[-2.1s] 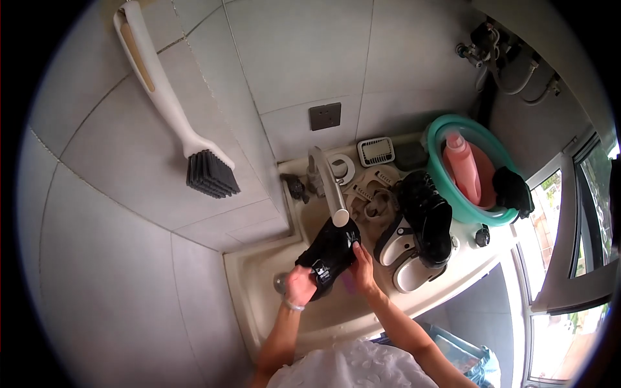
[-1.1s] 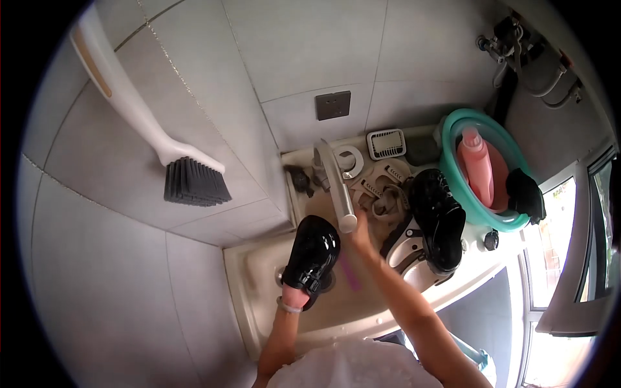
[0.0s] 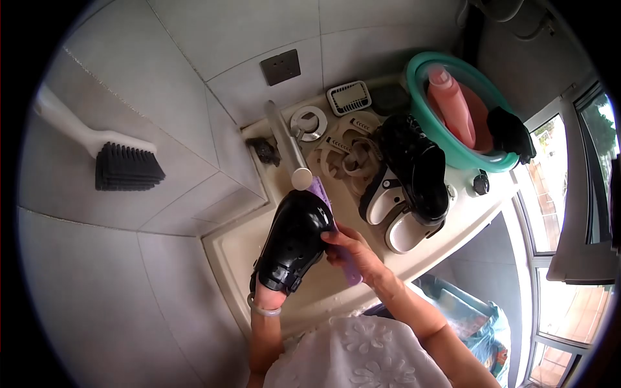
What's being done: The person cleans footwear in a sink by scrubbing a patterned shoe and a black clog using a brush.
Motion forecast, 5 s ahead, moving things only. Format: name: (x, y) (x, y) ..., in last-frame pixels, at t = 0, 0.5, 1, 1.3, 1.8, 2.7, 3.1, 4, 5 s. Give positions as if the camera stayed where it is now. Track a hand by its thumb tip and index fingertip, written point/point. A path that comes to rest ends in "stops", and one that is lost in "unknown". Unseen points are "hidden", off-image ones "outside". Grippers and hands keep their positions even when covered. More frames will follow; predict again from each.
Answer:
black clog with buckle strap: (294, 242) (296, 242) (295, 242) (295, 242) (295, 241) (291, 228) (292, 227) (293, 244) (298, 250)
purple scrub brush: (337, 233) (337, 228) (336, 228) (335, 228) (335, 229) (322, 223) (325, 223) (338, 242) (326, 276)
left hand: (271, 251)/(287, 235) (266, 254)/(286, 238) (264, 252)/(285, 236) (264, 253)/(286, 237) (270, 250)/(287, 235) (290, 223)/(296, 208) (291, 226)/(297, 210) (265, 252)/(286, 233) (255, 275)/(277, 251)
right hand: (326, 236)/(321, 232) (329, 237)/(322, 227) (328, 238)/(323, 228) (328, 238)/(322, 228) (328, 238)/(320, 221) (330, 239)/(325, 215) (330, 241)/(326, 218) (345, 249)/(336, 238) (349, 234)/(341, 211)

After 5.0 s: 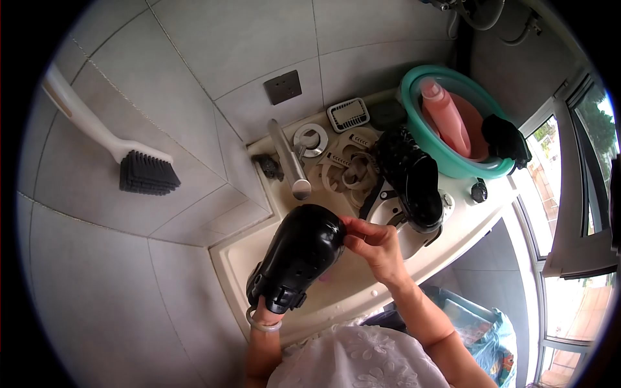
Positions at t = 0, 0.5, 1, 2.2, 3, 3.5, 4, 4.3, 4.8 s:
black clog with buckle strap: (299, 255) (301, 252) (302, 252) (302, 256) (303, 269) (307, 273) stops
left hand: (259, 279)/(280, 258) (262, 276)/(284, 257) (267, 275)/(290, 257) (290, 278)/(310, 255) (295, 290)/(308, 268) (295, 275)/(314, 260) (292, 271)/(312, 256) (287, 272)/(311, 261) (288, 273)/(308, 267)
right hand: (345, 238)/(337, 218) (342, 247)/(338, 214) (339, 251)/(341, 212) (342, 254)/(340, 214) (371, 242)/(352, 207) (370, 249)/(351, 237) (371, 259)/(350, 245) (364, 256)/(346, 245) (376, 253)/(352, 242)

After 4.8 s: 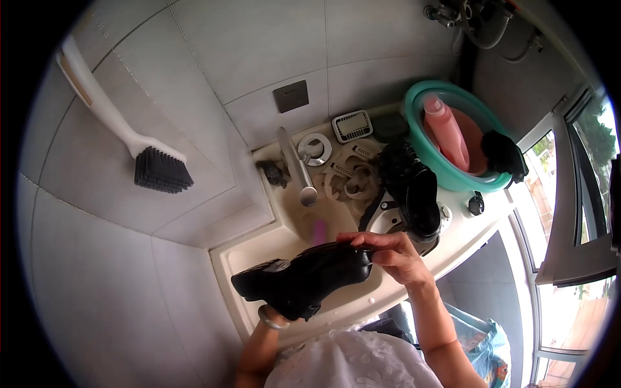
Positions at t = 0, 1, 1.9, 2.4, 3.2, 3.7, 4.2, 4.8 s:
black clog with buckle strap: (304, 278) (302, 275) (301, 281) (297, 285) (298, 285) (291, 270) (298, 271) (296, 263)
left hand: (288, 278)/(308, 273) (314, 276)/(316, 264) (298, 278)/(305, 261) (296, 283)/(302, 263) (293, 285)/(299, 261) (281, 279)/(289, 255) (288, 271)/(301, 250) (268, 269)/(288, 246)
right hand: (377, 259)/(355, 248) (363, 272)/(343, 253) (364, 281)/(344, 254) (358, 285)/(338, 260) (363, 284)/(335, 259) (348, 262)/(331, 244) (313, 264)/(300, 223) (321, 283)/(310, 226)

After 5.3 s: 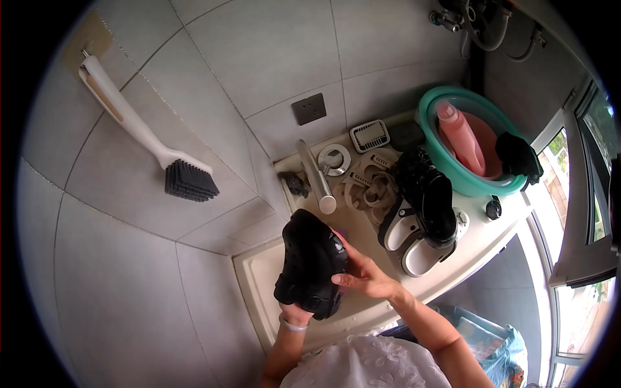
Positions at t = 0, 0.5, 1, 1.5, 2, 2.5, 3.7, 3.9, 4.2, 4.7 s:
left hand: (286, 271)/(303, 251) (287, 273)/(307, 249) (282, 272)/(306, 249) (280, 273)/(305, 248) (281, 272)/(307, 248) (280, 269)/(301, 243) (279, 272)/(300, 246) (291, 270)/(304, 247) (300, 279)/(310, 255) (293, 284)/(304, 258)
right hand: (334, 282)/(329, 232) (338, 257)/(332, 231) (342, 257)/(332, 231) (344, 254)/(335, 226) (343, 257)/(332, 231) (339, 265)/(335, 228) (337, 262)/(337, 226) (336, 262)/(340, 228) (338, 257)/(342, 231) (340, 263)/(342, 230)

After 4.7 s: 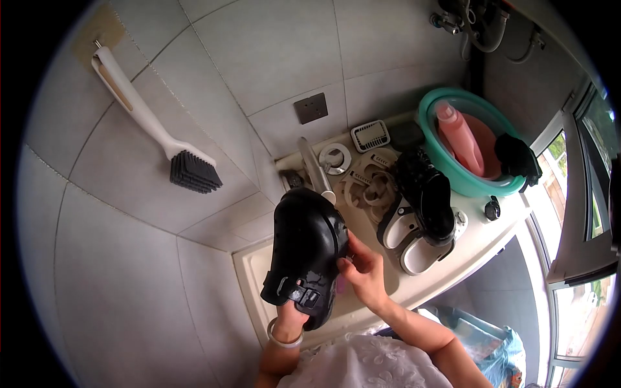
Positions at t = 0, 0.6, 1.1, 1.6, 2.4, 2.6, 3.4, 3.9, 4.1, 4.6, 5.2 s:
black clog with buckle strap: (307, 256) (306, 256) (305, 255) (287, 259) (310, 253) (311, 253) (325, 243) (323, 243) (325, 250) (321, 256) (325, 261)
purple scrub brush: (342, 282) (342, 282) (342, 282) (339, 260) (360, 269) (354, 256) (361, 257) (356, 260) (364, 240) (372, 240) (369, 250)
left hand: (292, 277)/(303, 252) (294, 282)/(306, 254) (293, 283)/(304, 254) (267, 274)/(280, 257) (304, 261)/(311, 247) (312, 259)/(314, 242) (319, 236)/(329, 224) (318, 239)/(326, 226) (321, 245)/(330, 230) (301, 264)/(318, 243) (301, 269)/(320, 247)
right hand: (339, 257)/(342, 225) (338, 261)/(337, 226) (339, 258)/(336, 223) (328, 252)/(328, 246) (358, 273)/(357, 250) (352, 263)/(350, 239) (358, 257)/(355, 236) (352, 262)/(349, 240) (358, 246)/(356, 222) (366, 235)/(374, 207) (356, 264)/(372, 213)

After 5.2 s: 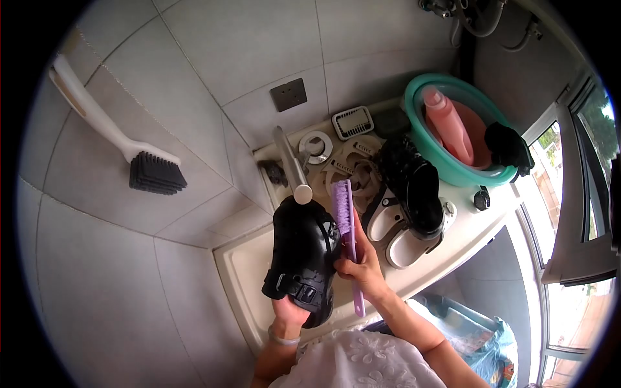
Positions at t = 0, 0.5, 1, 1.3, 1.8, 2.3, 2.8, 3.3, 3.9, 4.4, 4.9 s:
black clog with buckle strap: (304, 260) (301, 254) (304, 244) (303, 244) (293, 261) (282, 265) (286, 264) stops
purple scrub brush: (351, 246) (342, 258) (337, 250) (337, 251) (343, 247) (334, 256) (341, 255) stops
left hand: (278, 270)/(299, 245) (283, 257)/(300, 235) (299, 241)/(310, 225) (297, 240)/(308, 224) (270, 279)/(290, 252) (257, 298)/(276, 256) (259, 286)/(276, 241) (259, 290)/(281, 246) (257, 282)/(279, 242) (258, 282)/(280, 243) (255, 288)/(276, 254)
right hand: (337, 263)/(353, 207) (341, 260)/(341, 234) (334, 257)/(330, 234) (333, 247)/(333, 225) (331, 255)/(339, 211) (320, 272)/(333, 214) (330, 271)/(339, 214) (332, 271)/(339, 212) (330, 270)/(338, 211) (332, 270)/(338, 212) (330, 259)/(336, 210)

